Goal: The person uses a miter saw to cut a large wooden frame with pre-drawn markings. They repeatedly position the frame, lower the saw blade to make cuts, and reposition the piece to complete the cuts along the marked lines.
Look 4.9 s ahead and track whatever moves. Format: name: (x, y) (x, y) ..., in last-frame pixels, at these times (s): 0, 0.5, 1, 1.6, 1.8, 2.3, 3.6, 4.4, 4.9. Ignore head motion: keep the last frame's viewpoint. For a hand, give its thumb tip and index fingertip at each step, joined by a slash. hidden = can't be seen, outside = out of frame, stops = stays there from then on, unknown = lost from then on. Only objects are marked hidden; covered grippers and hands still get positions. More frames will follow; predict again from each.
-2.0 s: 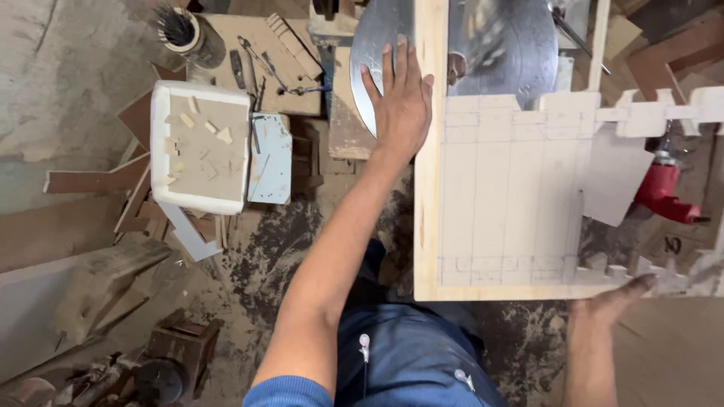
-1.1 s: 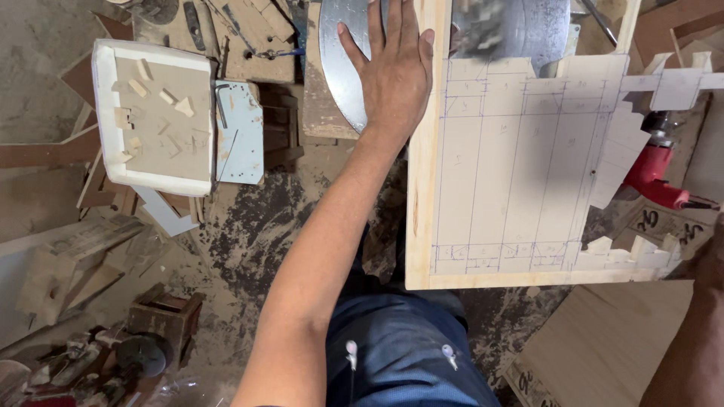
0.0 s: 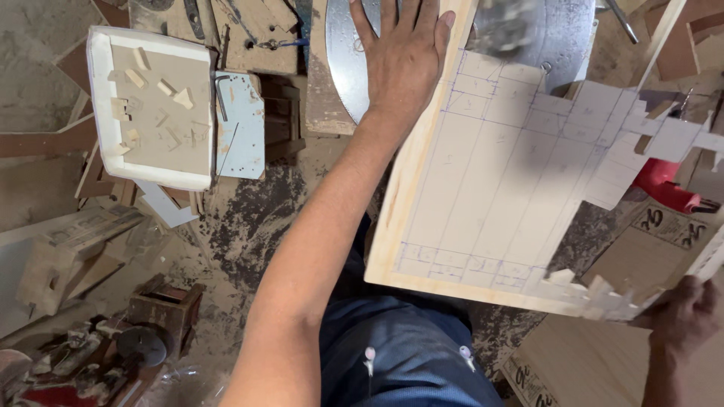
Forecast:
large wooden frame with marked panel: (622, 122) (579, 176) (556, 193) (580, 169) (617, 139) (613, 120) (633, 72) (630, 71) (622, 91)
left hand: (446, 15)/outside (462, 21)/outside (462, 22)/(456, 9) (460, 26)/outside (468, 28)/outside (451, 22)/outside (439, 10)/outside (437, 7)/outside (443, 15)/outside
right hand: (692, 280)/(688, 274) (582, 345)/(562, 346) (542, 358)/(525, 350) (595, 336)/(573, 342) (658, 312)/(635, 313) (560, 297)/(578, 281) (643, 262)/(630, 243) (642, 264)/(622, 245) (613, 276)/(592, 255)

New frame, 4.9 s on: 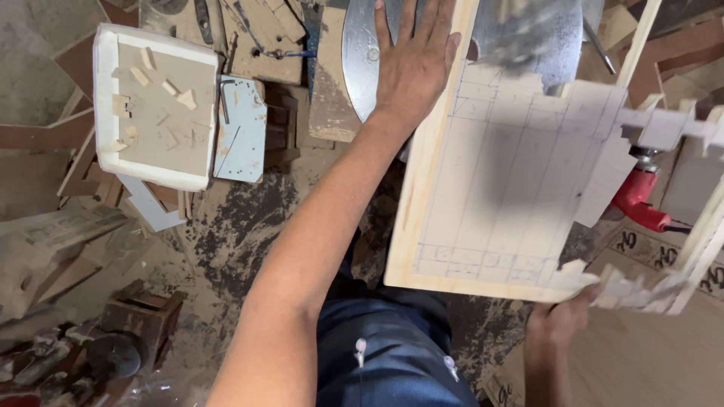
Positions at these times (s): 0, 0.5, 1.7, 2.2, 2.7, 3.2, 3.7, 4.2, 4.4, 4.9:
large wooden frame with marked panel: (613, 118) (581, 177) (572, 106) (571, 110) (574, 104) (573, 104) (572, 108) (575, 83) (585, 55) (601, 13)
left hand: (457, 38)/outside (465, 52)/(475, 8) (419, 28)/outside (419, 26)/outside (420, 22)/outside (420, 20)/outside (421, 19)/outside (417, 23)/outside (421, 36)/outside (429, 40)/outside
right hand: (601, 293)/(580, 273) (519, 328)/(497, 311) (502, 283)/(492, 273) (497, 282)/(490, 275) (501, 281)/(491, 273) (497, 283)/(489, 274) (496, 283)/(489, 275) (526, 268)/(515, 267) (562, 251)/(550, 247) (616, 207)/(601, 198)

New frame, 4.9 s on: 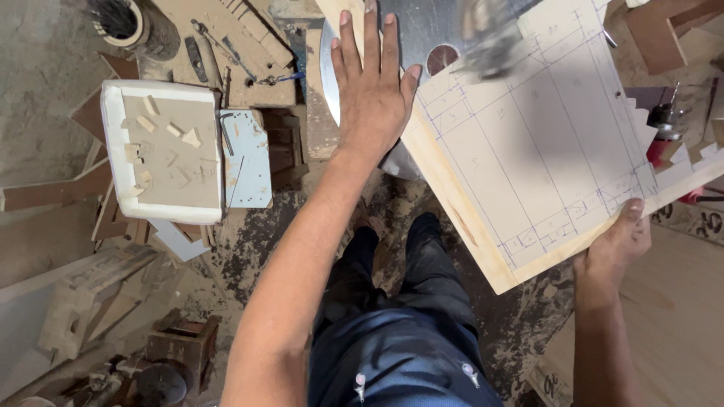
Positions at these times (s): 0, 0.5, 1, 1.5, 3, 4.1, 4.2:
large wooden frame with marked panel: (588, 11) (594, 2) (588, 1) outside outside outside outside
left hand: (415, 65)/(389, 13) (415, 61)/(388, 11) (414, 61)/(387, 11) (410, 59)/(383, 8) (435, 113)/(427, 58) (431, 108)/(422, 52) (431, 106)/(422, 51)
right hand: (639, 199)/(622, 190) (646, 190)/(630, 184) (642, 193)/(622, 189) (543, 245)/(544, 232) (714, 13)/(693, 34) (711, 2)/(680, 35) (711, 4)/(682, 27)

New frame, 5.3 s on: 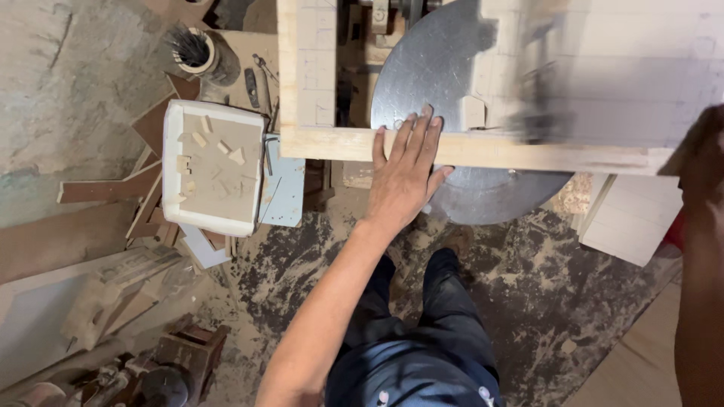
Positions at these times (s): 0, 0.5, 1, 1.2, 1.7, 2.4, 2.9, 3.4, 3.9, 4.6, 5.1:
large wooden frame with marked panel: (509, 23) (566, 66) (614, 104) (612, 70) (603, 89) (586, 74) (584, 56) (582, 52) (592, 43) (590, 39) (593, 53)
small wood offcut: (474, 112) (469, 122) (221, 215) (221, 216) (223, 217) stops
left hand: (451, 170)/(437, 119) (463, 136)/(464, 95) (239, 210)/(194, 204) (292, 217)/(256, 203) (435, 173)/(418, 139) (438, 171)/(418, 135) (439, 164)/(416, 129) (439, 161)/(414, 125) (439, 162)/(415, 125) (435, 162)/(410, 124) (433, 155)/(400, 113)

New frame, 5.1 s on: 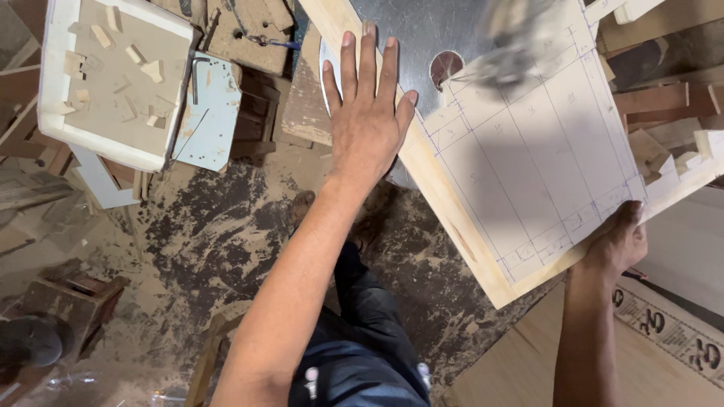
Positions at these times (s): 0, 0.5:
left hand: (413, 95)/(389, 39) (407, 81)/(388, 26)
right hand: (645, 203)/(626, 191) (623, 220)/(602, 208)

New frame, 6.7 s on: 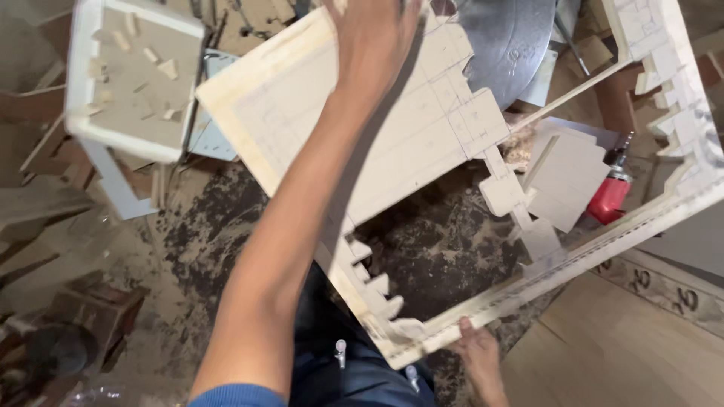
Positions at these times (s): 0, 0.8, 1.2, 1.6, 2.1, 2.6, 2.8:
large wooden frame with marked panel: (489, 141) (416, 150) (416, 157) (406, 154) stops
right hand: (468, 321)/(456, 327) (568, 249)/(572, 239) (549, 262)/(569, 244) (541, 252)/(556, 234) (548, 260)/(563, 242) stops

